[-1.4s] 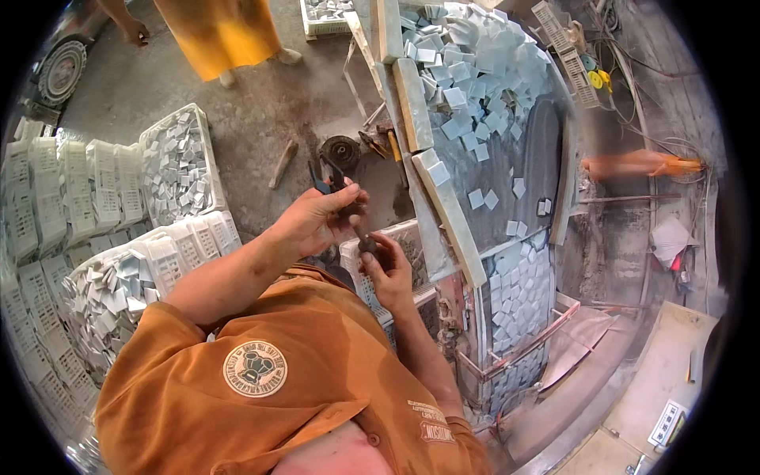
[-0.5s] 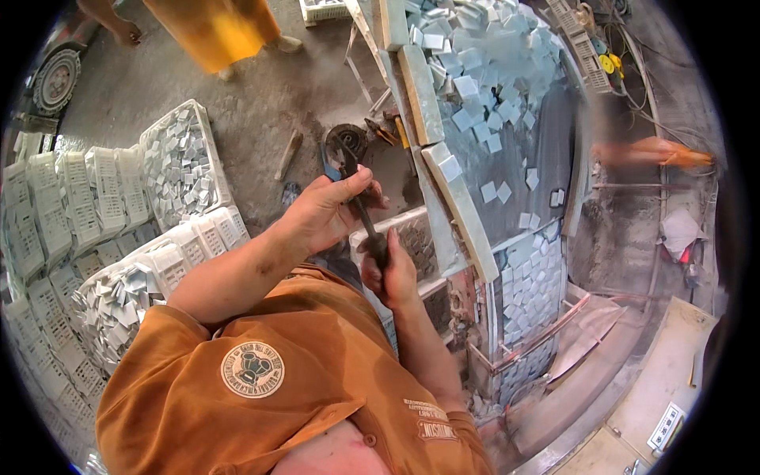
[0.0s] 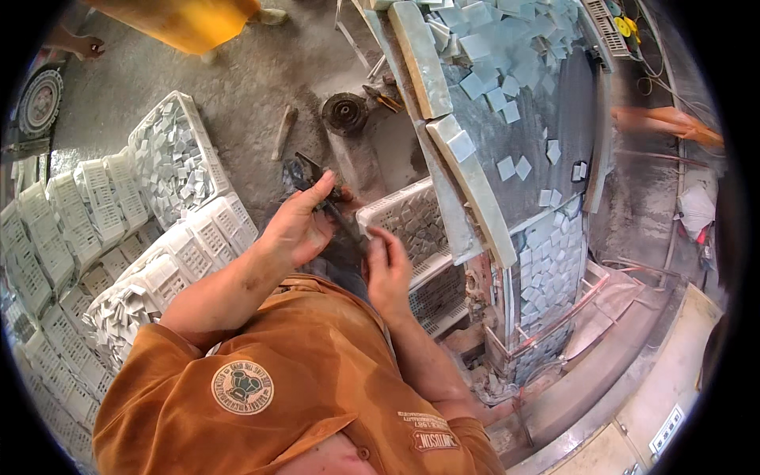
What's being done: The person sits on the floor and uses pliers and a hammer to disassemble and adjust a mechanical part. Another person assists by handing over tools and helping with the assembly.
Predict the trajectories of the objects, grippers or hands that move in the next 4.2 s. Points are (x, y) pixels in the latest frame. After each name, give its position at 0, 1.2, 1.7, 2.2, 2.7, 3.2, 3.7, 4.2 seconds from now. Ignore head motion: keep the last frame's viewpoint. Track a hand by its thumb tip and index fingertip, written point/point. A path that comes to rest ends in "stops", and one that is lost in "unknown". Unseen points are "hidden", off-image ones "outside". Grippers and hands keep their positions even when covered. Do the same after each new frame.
dark metal gear puller: (334, 211) (340, 197) (340, 203) (340, 208) (346, 215) (347, 216) (337, 199) (317, 184)
left hand: (325, 175)/(335, 185) (335, 162)/(343, 175) (333, 166)/(341, 179) (336, 174)/(345, 184) (341, 180)/(349, 193) (340, 180)/(351, 195) (330, 166)/(344, 181) (310, 148)/(325, 162)
right hand: (383, 236)/(377, 219) (367, 228)/(377, 207) (369, 226)/(378, 205) (361, 235)/(372, 215) (366, 240)/(369, 226) (371, 233)/(371, 224) (358, 219)/(358, 212) (335, 207)/(337, 203)

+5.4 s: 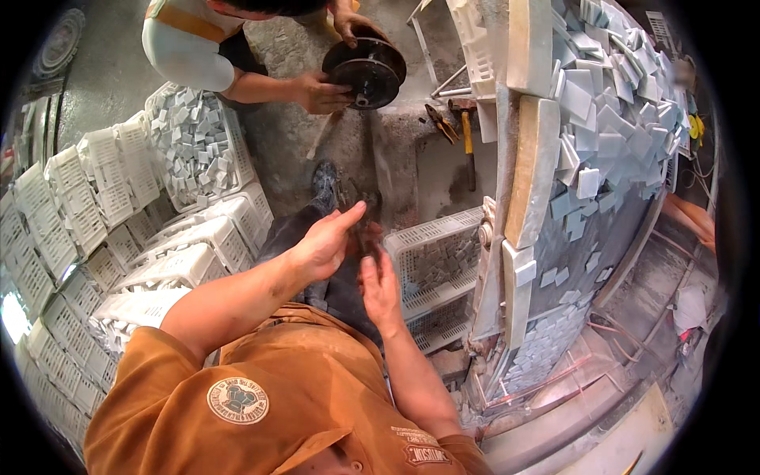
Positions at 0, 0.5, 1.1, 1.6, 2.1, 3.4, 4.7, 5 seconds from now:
dark metal gear puller: (361, 234) (370, 225) (361, 207) (373, 210) (386, 226) (419, 163) (421, 149) (426, 151)
left hand: (357, 199)/(372, 217) (366, 196)/(376, 212) (363, 190)/(345, 189) (373, 191)/(381, 202) (386, 204)/(391, 215) (419, 153)/(421, 159) (418, 136)/(425, 143) (426, 140)/(431, 145)
right hand: (367, 256)/(364, 251) (371, 253)/(383, 239) (367, 232)/(373, 232) (378, 233)/(365, 243) (388, 241)/(386, 243) (419, 172)/(429, 176) (419, 154)/(427, 150) (430, 157)/(437, 153)

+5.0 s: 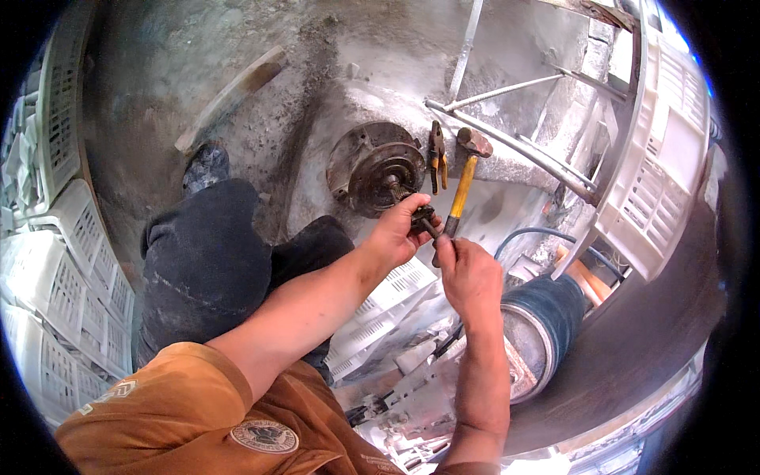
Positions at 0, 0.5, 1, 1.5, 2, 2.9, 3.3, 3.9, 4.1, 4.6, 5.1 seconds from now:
dark metal gear puller: (424, 220) (427, 221) (426, 223) (427, 223) (427, 223) (426, 221) (426, 220) (423, 219) (422, 219) (416, 214) (411, 167)
left hand: (425, 194)/(426, 202) (425, 194)/(424, 203) (426, 196)/(423, 203) (427, 196)/(425, 202) (428, 197)/(425, 204) (427, 198)/(424, 203) (425, 197)/(423, 202) (423, 193)/(420, 200) (420, 192)/(418, 199) (377, 171)/(376, 188) (362, 146)/(352, 151)
right hand: (443, 248)/(453, 240) (440, 256)/(457, 227) (446, 262)/(453, 264) (459, 258)/(465, 259) (450, 263)/(461, 262) (449, 247)/(453, 267) (448, 248)/(461, 262) (449, 247)/(458, 259) (447, 241)/(450, 255) (476, 236)/(445, 247) (413, 173)/(407, 162)

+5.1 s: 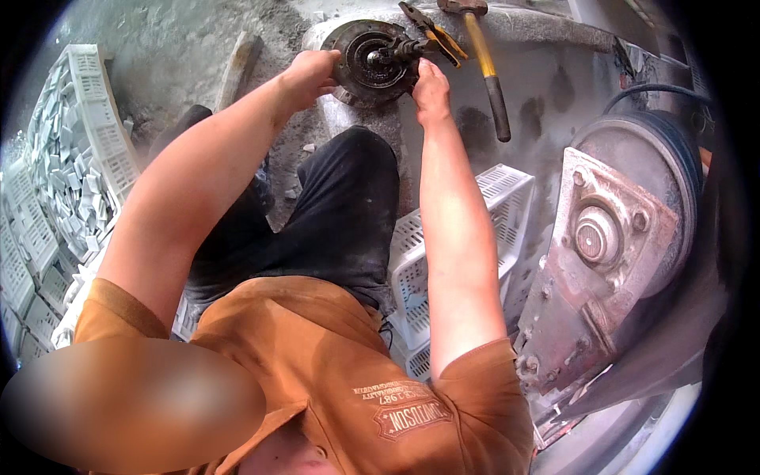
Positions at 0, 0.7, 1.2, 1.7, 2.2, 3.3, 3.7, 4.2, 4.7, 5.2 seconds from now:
left hand: (336, 51)/(340, 64) (348, 30)/(347, 22) (372, 57)/(378, 32) (367, 69)/(367, 67) (406, 70)/(384, 49) (405, 71)/(388, 49) (405, 69)/(387, 49) (406, 71)/(388, 51) (370, 55)/(411, 67) (382, 50)/(412, 50)
right hand: (418, 59)/(412, 56) (407, 84)/(405, 79) (400, 73)/(418, 49) (448, 55)/(451, 41) (415, 42)/(440, 41) (432, 32)/(462, 46) (433, 36)/(464, 52) (431, 34)/(458, 46) (438, 39)/(464, 50) (442, 52)/(466, 60)

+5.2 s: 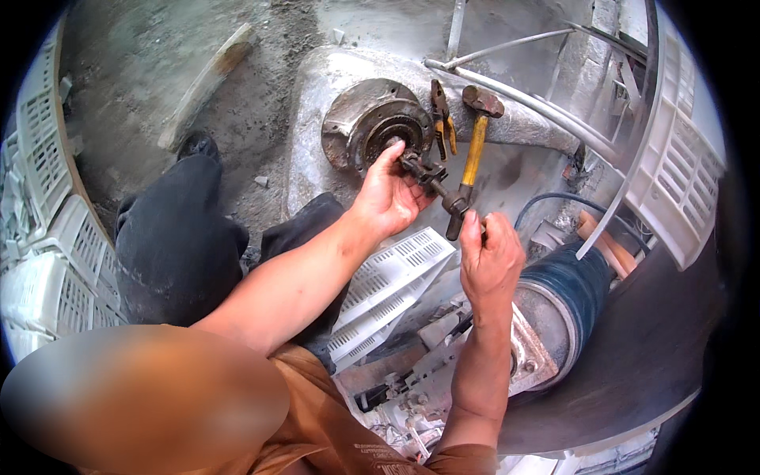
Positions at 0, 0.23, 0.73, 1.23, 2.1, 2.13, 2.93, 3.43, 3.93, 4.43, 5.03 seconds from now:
dark metal gear puller: (430, 180) (430, 182) (432, 187) (433, 187) (427, 183) (425, 183) (429, 189) (431, 183) (429, 185) (428, 184) (413, 163)
left hand: (400, 141)/(426, 153) (396, 143)/(430, 157) (411, 138)/(424, 154) (419, 142)/(423, 155) (415, 138)/(419, 154) (414, 137)/(418, 152) (416, 137)/(419, 153) (415, 137)/(420, 153) (418, 139)/(421, 154) (410, 132)/(420, 152) (386, 118)/(423, 147)
right hand: (468, 216)/(483, 236) (465, 223)/(480, 242) (462, 228)/(477, 244) (462, 221)/(475, 238) (491, 218)/(466, 203) (487, 222)/(474, 203) (439, 214)/(465, 206) (467, 238)/(477, 222) (462, 224)/(484, 237) (463, 208)/(464, 235) (437, 227)/(446, 220)

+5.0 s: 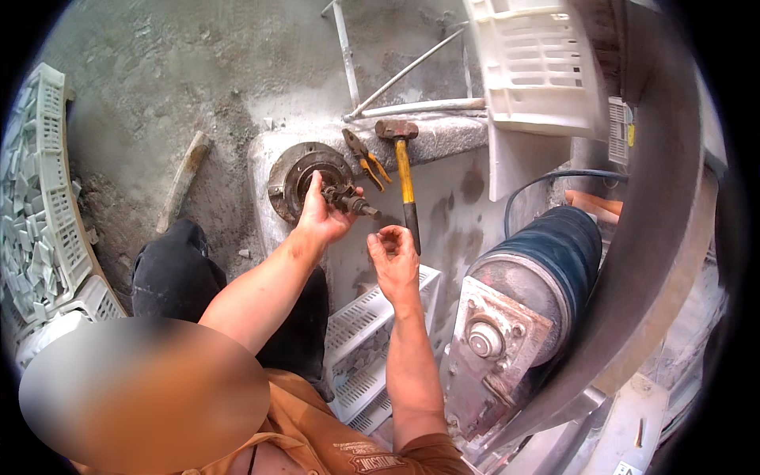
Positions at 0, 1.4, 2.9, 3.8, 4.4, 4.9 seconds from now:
dark metal gear puller: (346, 199) (334, 182) (324, 182) (317, 174) (316, 163) (309, 156)
left hand: (314, 172)/(348, 183) (324, 204)/(328, 169) (327, 204)/(327, 176) (315, 191)/(317, 167) (320, 189)/(327, 169) (316, 184)/(322, 163)
right hand: (369, 237)/(382, 232) (327, 198)/(338, 190) (327, 199)/(341, 187) (308, 194)/(321, 189) (321, 189)/(320, 189) (310, 185)/(315, 182)

